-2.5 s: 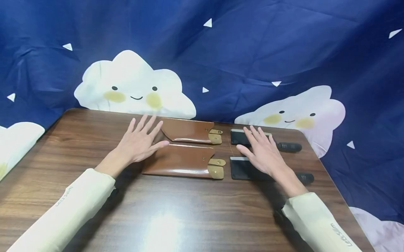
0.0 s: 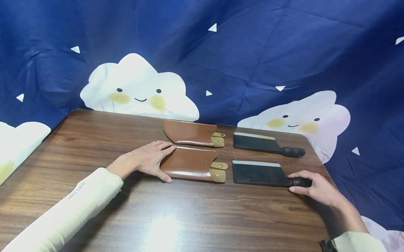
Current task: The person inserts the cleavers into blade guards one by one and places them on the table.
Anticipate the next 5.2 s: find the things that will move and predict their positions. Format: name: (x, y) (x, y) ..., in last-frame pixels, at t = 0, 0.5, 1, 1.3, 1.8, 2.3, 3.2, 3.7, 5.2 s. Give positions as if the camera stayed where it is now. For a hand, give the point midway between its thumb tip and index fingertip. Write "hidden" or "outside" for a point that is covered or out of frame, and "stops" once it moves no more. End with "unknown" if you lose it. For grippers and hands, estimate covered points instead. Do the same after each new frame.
brown rectangular leather blade guard: (188, 165) (188, 160) (186, 155) (186, 152) (185, 149) (186, 149) (188, 149) stops
black cleaver with silver edge: (265, 174) (265, 174) (265, 173) (265, 171) (266, 160) (263, 156) (254, 156) (250, 155) (241, 155)
left hand: (179, 162) (177, 158) (175, 152) (175, 150) (175, 147) (175, 147) (177, 148) (178, 147) (181, 147)
right hand: (292, 182) (293, 182) (294, 181) (294, 178) (296, 170) (292, 166) (284, 165) (280, 164) (269, 163)

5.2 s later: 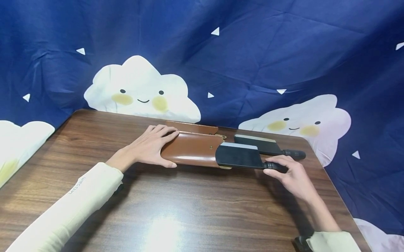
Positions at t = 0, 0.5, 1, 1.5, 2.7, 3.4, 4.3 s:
brown rectangular leather blade guard: (192, 150) (194, 150) (196, 150) (197, 150) (199, 151) stops
black cleaver with silver edge: (242, 157) (240, 157) (239, 157) (237, 157) (234, 160) stops
left hand: (183, 148) (184, 148) (186, 149) (187, 149) (190, 149) (190, 149) (193, 147)
right hand: (269, 165) (265, 165) (261, 164) (257, 163) (243, 161) (238, 161) (236, 158)

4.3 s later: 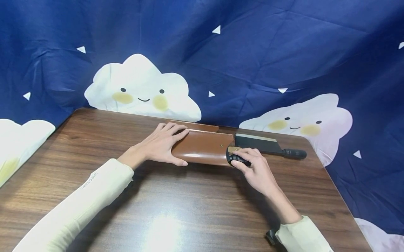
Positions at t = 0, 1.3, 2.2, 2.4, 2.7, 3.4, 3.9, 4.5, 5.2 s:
brown rectangular leather blade guard: (202, 148) (203, 148) (200, 159) (198, 160) (196, 161) stops
black cleaver with silver edge: (234, 157) (235, 158) (232, 167) (231, 168) (231, 170) (230, 170) (231, 169) (235, 172) (235, 172)
left hand: (193, 146) (195, 147) (194, 157) (194, 158) (193, 160) (193, 161) (193, 162) (193, 153) (193, 136)
right hand: (237, 157) (235, 157) (231, 167) (231, 168) (231, 169) (231, 169) (230, 170) (243, 161) (268, 148)

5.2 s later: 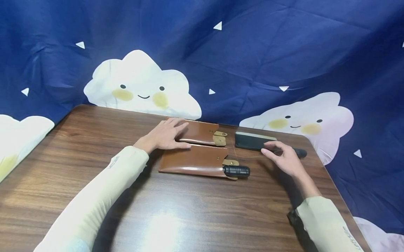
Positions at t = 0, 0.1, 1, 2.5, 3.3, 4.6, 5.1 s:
black cleaver with silver edge: (259, 142) (259, 142) (259, 142) (264, 143) (263, 140) (262, 134) (255, 135)
left hand: (193, 134) (193, 132) (192, 130) (194, 130) (190, 125) unknown
right hand: (268, 147) (272, 146) (292, 145) (290, 150) (290, 150) (293, 145) (286, 146)

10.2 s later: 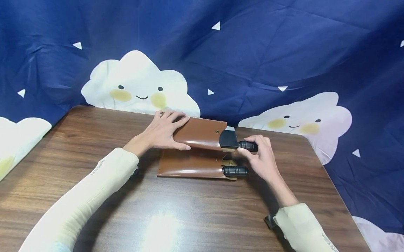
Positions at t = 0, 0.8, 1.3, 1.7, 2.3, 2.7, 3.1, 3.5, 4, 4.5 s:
left hand: (194, 132) (195, 133) (196, 133) (197, 133) (198, 133) stops
right hand: (246, 145) (245, 144) (245, 144) (244, 143) (244, 143) (243, 142) (243, 143) (244, 141) (244, 140) (239, 140)

